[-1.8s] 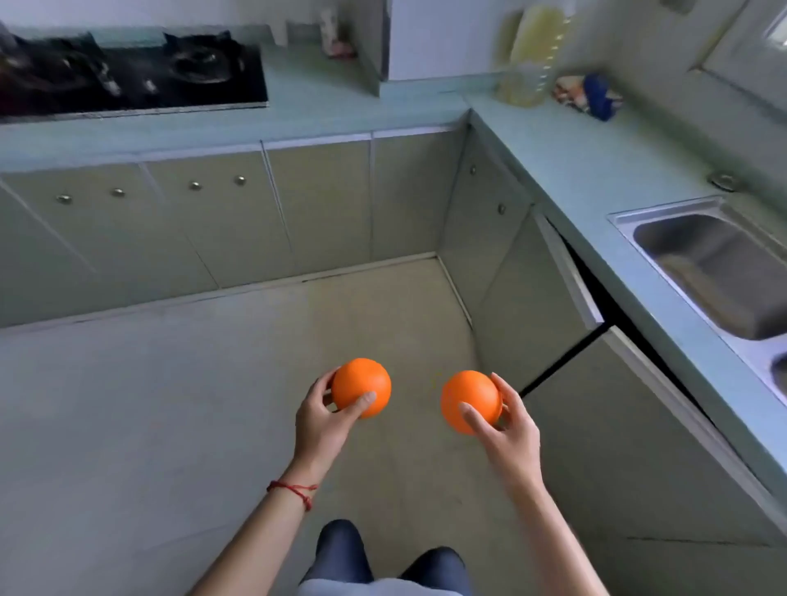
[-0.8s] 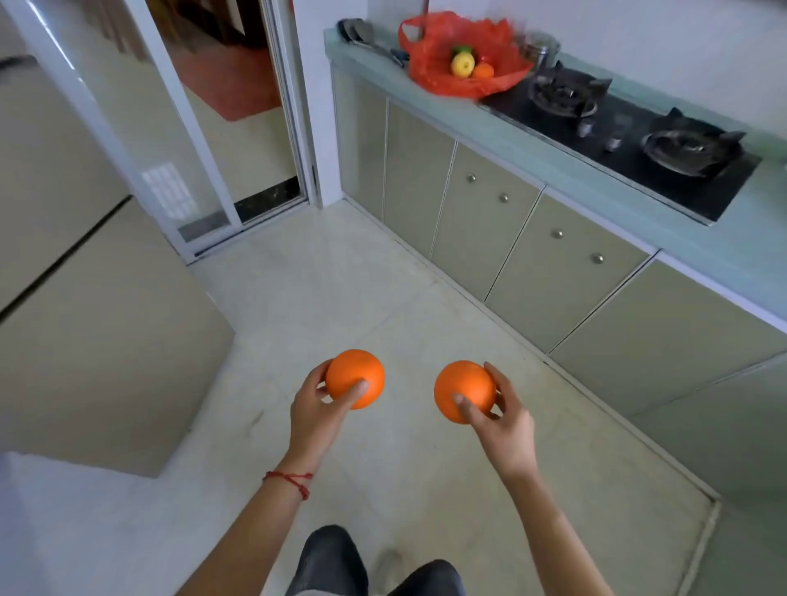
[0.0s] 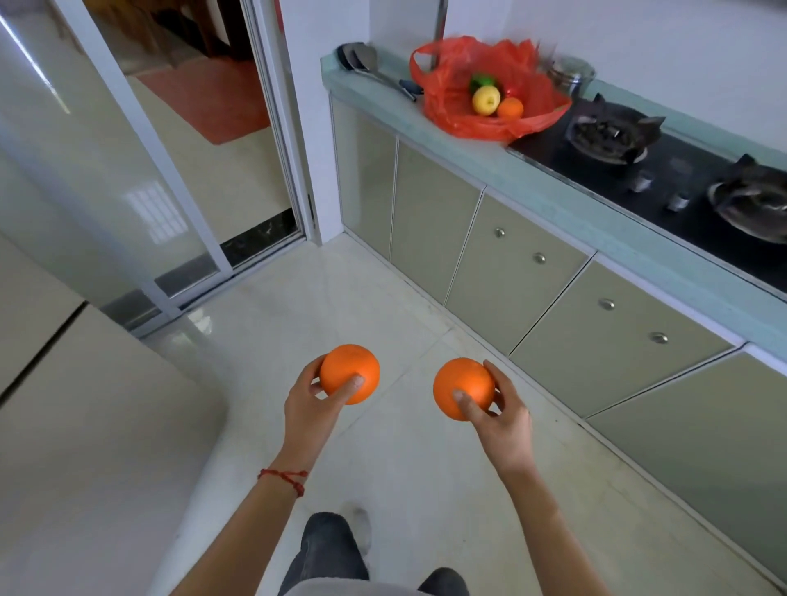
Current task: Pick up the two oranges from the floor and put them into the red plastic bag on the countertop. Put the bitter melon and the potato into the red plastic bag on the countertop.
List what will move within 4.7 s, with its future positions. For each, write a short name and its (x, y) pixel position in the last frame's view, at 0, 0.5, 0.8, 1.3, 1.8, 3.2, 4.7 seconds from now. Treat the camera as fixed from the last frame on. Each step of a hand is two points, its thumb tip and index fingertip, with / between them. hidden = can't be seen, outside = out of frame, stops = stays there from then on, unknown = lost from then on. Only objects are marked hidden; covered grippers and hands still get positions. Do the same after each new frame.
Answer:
large orange: (349, 374) (370, 229) (396, 156) (427, 82) (460, 56) (486, 79) (477, 75)
large orange: (464, 388) (446, 225) (463, 150) (476, 90) (491, 58) (511, 71) (500, 75)
left hand: (358, 374)/(332, 355) (374, 243)/(354, 232) (399, 171)/(378, 166) (428, 98)/(415, 104) (463, 78)/(455, 86) (487, 98)/(474, 101) (496, 193)/(516, 201)
right hand: (455, 391)/(482, 358) (443, 247)/(463, 230) (456, 174)/(475, 164) (473, 119)/(492, 112) (488, 91)/(509, 90) (504, 101)/(521, 101) (495, 218)/(506, 250)

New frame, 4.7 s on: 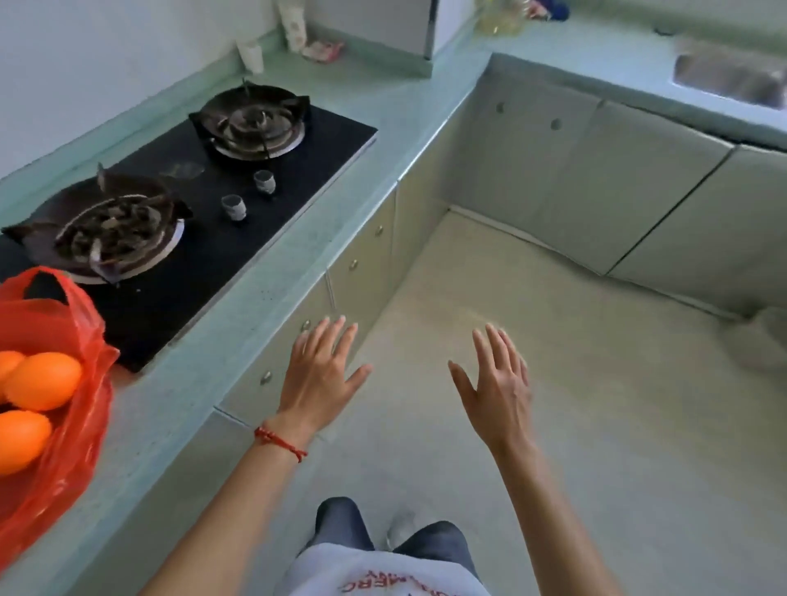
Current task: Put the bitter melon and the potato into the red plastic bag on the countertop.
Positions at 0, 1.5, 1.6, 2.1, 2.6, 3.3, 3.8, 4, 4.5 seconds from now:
left hand: (369, 363)/(348, 338) (724, 337)/(704, 311) (765, 334)/(740, 309) outside outside outside outside outside outside
right hand: (455, 356)/(474, 341) outside outside outside outside outside outside outside outside

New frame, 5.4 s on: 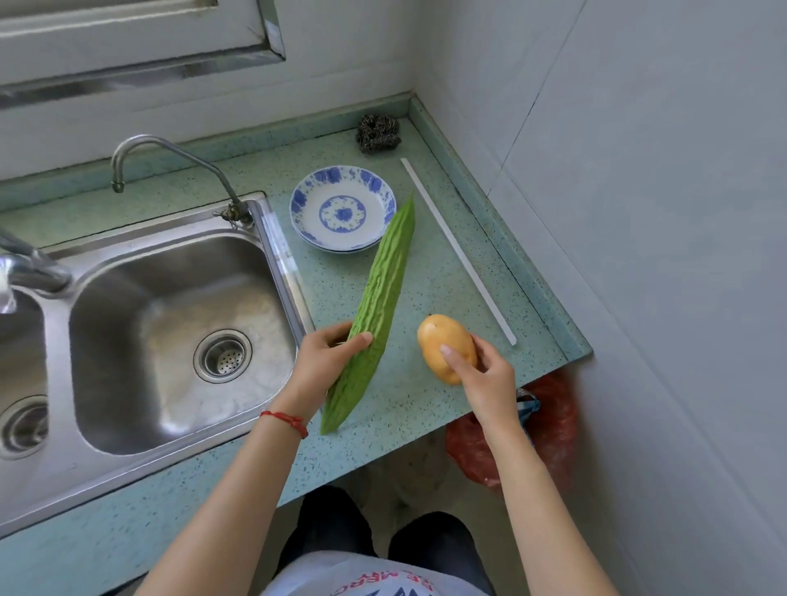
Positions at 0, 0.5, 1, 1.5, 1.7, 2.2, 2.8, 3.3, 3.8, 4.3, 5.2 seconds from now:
green bitter melon: (371, 316) (313, 425) outside outside hidden hidden hidden hidden hidden hidden hidden
potato: (446, 349) (427, 403) outside outside outside hidden hidden hidden hidden hidden hidden
left hand: (369, 334)/(369, 325) (326, 457)/(317, 440) outside outside unknown
right hand: (440, 345)/(462, 328) (426, 411)/(430, 373) outside/(267, 585) outside unknown

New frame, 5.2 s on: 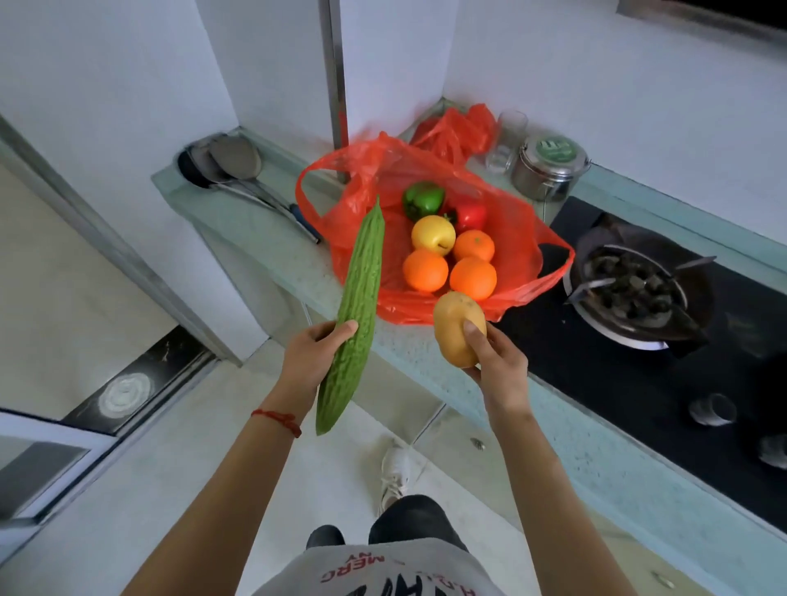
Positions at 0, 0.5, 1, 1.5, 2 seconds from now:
green bitter melon: (355, 317) (382, 236) (388, 222) (396, 223) (396, 216)
potato: (460, 328) (463, 238) (464, 221) (467, 224) (462, 230)
left hand: (354, 322)/(356, 326) (386, 232)/(387, 243) (393, 224)/(391, 233) (400, 227)/(398, 230) (395, 217)/(388, 215)
right hand: (465, 322)/(471, 316) (468, 230)/(474, 229) (467, 213)/(474, 214) (468, 213)/(480, 219) (455, 222)/(483, 222)

